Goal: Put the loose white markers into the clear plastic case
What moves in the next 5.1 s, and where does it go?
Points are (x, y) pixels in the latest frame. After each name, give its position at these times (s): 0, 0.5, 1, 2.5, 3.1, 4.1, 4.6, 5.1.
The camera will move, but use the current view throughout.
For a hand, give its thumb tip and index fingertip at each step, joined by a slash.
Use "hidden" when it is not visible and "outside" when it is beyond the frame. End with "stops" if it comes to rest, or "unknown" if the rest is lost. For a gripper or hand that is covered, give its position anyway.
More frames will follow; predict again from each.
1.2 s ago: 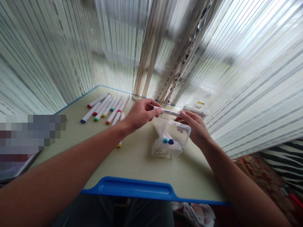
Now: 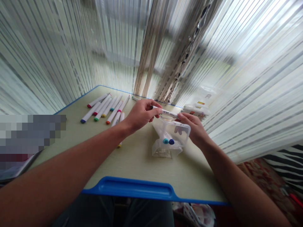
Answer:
white marker with black cap: (167, 113) (166, 114) (166, 114) (167, 112) (169, 112) (170, 109) (176, 113) (175, 110)
left hand: (163, 111)/(163, 110) (163, 111)/(163, 111) (163, 110)/(162, 111) (160, 108)/(161, 110) (160, 109)/(162, 111) (165, 106)/(162, 103) (176, 114)/(176, 106) (174, 109)/(173, 101)
right hand: (178, 114)/(176, 120) (175, 115)/(173, 124) (175, 116)/(174, 124) (176, 116)/(174, 119) (183, 112)/(181, 113) (179, 115)/(178, 112) (175, 119)/(176, 114) (176, 118)/(177, 113)

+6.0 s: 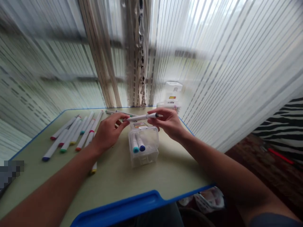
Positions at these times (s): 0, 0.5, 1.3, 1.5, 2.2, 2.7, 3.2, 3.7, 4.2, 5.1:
white marker with black cap: (143, 117) (142, 117) (142, 116) (143, 117) (143, 116) (145, 110) (188, 115) (164, 150) (149, 145) (145, 143)
left hand: (131, 122)/(130, 119) (130, 121)/(129, 118) (127, 117)/(129, 117) (129, 119)/(130, 119) (128, 118)/(130, 119) (120, 113)/(126, 115) (122, 116)/(127, 117) (124, 118)/(129, 120) (126, 120)/(129, 121) (126, 120)/(129, 121)
right hand: (148, 122)/(148, 115) (148, 121)/(148, 113) (150, 116)/(151, 115) (150, 117)/(151, 115) (149, 119)/(150, 115) (153, 112)/(153, 107) (211, 114)/(207, 108) (174, 163)/(173, 155) (149, 157)/(147, 150) (151, 151)/(147, 149)

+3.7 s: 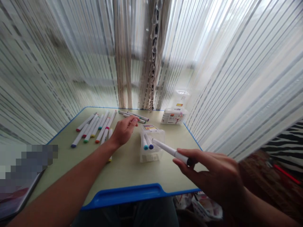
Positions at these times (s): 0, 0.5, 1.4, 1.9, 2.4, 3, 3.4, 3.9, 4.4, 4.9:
white marker with black cap: (169, 150) (156, 145) (152, 143) (153, 142) (153, 142) stops
left hand: (137, 120)/(140, 121) (138, 121)/(140, 122) (138, 121)/(139, 122) (138, 121)/(139, 121) (135, 120)/(137, 123) (140, 128)/(138, 132) (141, 129)/(139, 133) (140, 130)/(138, 134) stops
right hand: (178, 160)/(178, 154) (157, 154)/(156, 148) (159, 150)/(155, 148) (160, 151)/(157, 150) (166, 110)/(163, 115) (159, 124)/(157, 128) (159, 125)/(157, 130) (172, 122)/(166, 132) (153, 152)/(161, 151) (154, 148)/(158, 147)

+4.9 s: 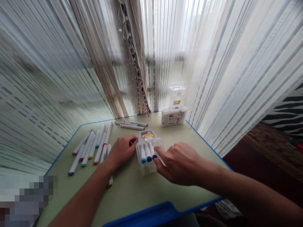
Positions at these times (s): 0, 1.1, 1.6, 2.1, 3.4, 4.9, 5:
white marker with dark maroon cap: (136, 124) (136, 124) (137, 124) (146, 112) (144, 132) (147, 135) (147, 135)
left hand: (138, 141)/(138, 147) (137, 140)/(138, 144) (136, 140)/(138, 143) (131, 135)/(133, 137) (131, 138)/(131, 134) (135, 141)/(134, 138) (134, 140)/(134, 138)
right hand: (156, 160)/(161, 157) (147, 123)/(146, 124) (145, 125)/(146, 125) (154, 118)/(155, 119) (162, 132)/(161, 128) (160, 135)/(160, 131) (160, 135)/(160, 131)

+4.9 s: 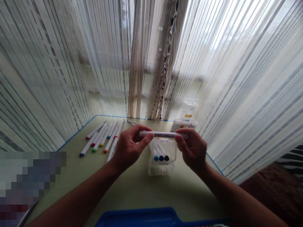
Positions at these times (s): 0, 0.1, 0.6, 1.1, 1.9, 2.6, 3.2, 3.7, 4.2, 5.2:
left hand: (154, 136)/(152, 135) (154, 135)/(152, 134) (154, 136)/(152, 135) (153, 132)/(152, 132) (155, 136)/(153, 135) (149, 127)/(153, 130) (149, 127)/(153, 129) (149, 127)/(153, 129) (159, 137)/(156, 134) (152, 128)/(152, 130)
right hand: (176, 137)/(176, 134) (176, 137)/(176, 134) (178, 137)/(176, 136) (177, 137)/(175, 135) (176, 137)/(177, 136) (181, 134)/(177, 132) (185, 131)/(179, 130) (185, 131)/(178, 129) (177, 135)/(176, 132) (180, 133)/(179, 129)

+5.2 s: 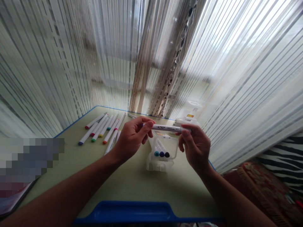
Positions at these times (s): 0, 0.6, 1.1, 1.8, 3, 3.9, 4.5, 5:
left hand: (156, 123)/(155, 125) (160, 134)/(156, 129) (152, 120)/(154, 122) (158, 127)/(157, 125) (152, 120)/(155, 124) (160, 130)/(158, 128) (160, 131)/(156, 124) (152, 121)/(155, 122)
right hand: (183, 131)/(182, 127) (179, 133)/(181, 130) (189, 130)/(182, 127) (186, 130)/(182, 127) (192, 129)/(182, 127) (182, 132)/(181, 130) (181, 133)/(181, 129) (192, 130)/(182, 127)

